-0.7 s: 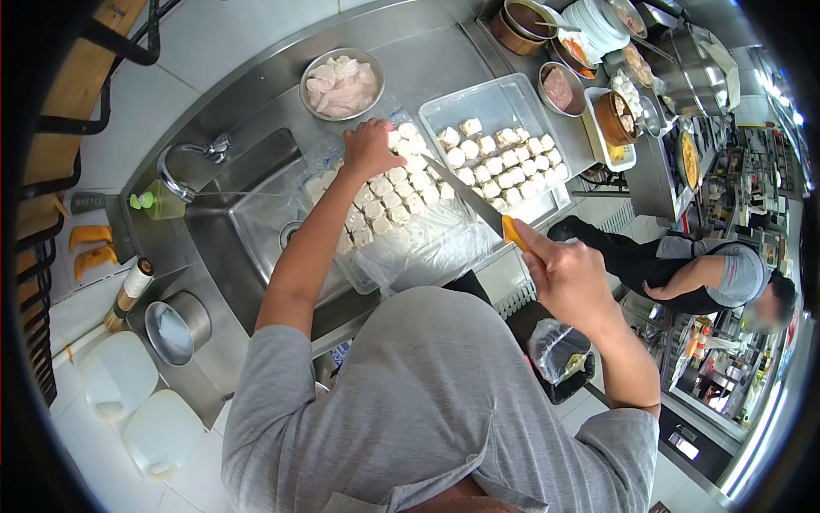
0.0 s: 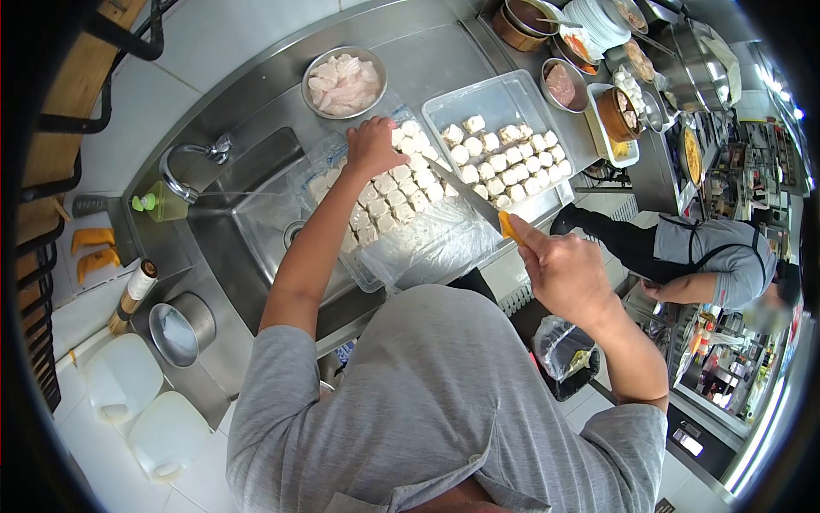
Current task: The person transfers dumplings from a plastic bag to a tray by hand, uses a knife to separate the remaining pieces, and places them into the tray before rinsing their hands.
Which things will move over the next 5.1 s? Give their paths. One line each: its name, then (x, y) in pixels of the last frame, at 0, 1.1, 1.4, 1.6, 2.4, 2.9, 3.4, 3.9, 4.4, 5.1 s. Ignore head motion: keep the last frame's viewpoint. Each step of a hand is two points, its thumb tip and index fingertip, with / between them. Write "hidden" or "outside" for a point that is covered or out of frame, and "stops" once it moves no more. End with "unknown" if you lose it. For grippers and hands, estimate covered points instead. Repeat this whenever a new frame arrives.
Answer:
kitchen knife with yellow-orange handle: (484, 208) (485, 195) (481, 194) (477, 190) (470, 186) (465, 186) (456, 167) (471, 174) (458, 170) (509, 149)
left hand: (404, 159)/(392, 129) (403, 156)/(392, 124) (402, 152)/(392, 129) (401, 153)/(391, 128) (400, 153)/(389, 130) (400, 153)/(390, 129) (399, 153)/(392, 129) (395, 149)/(386, 129) stops
right hand: (528, 250)/(519, 221) (530, 220)/(517, 202) (527, 237)/(515, 207) (520, 229)/(511, 201) (518, 226)/(507, 198) (512, 219)/(497, 194) (488, 173)/(469, 148) (520, 205)/(502, 179) (504, 204)/(484, 172) (562, 177)/(553, 155)

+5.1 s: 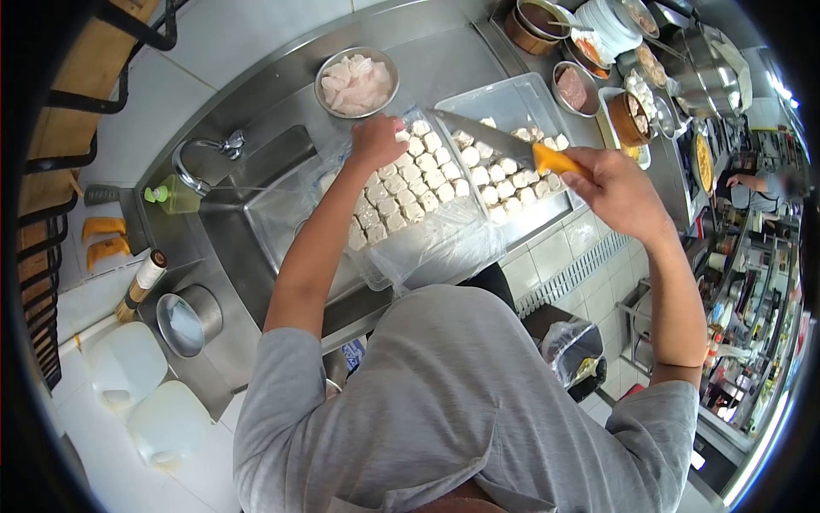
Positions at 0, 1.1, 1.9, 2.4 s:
kitchen knife with yellow-orange handle: (516, 149) (454, 60) stops
left hand: (405, 145)/(397, 126) (373, 216)/(355, 201) (297, 270)/(282, 260) (261, 203)/(266, 197)
right hand: (570, 178)/(561, 156) (488, 87)/(485, 75) (285, 156)/(287, 151) (242, 142)/(237, 134)

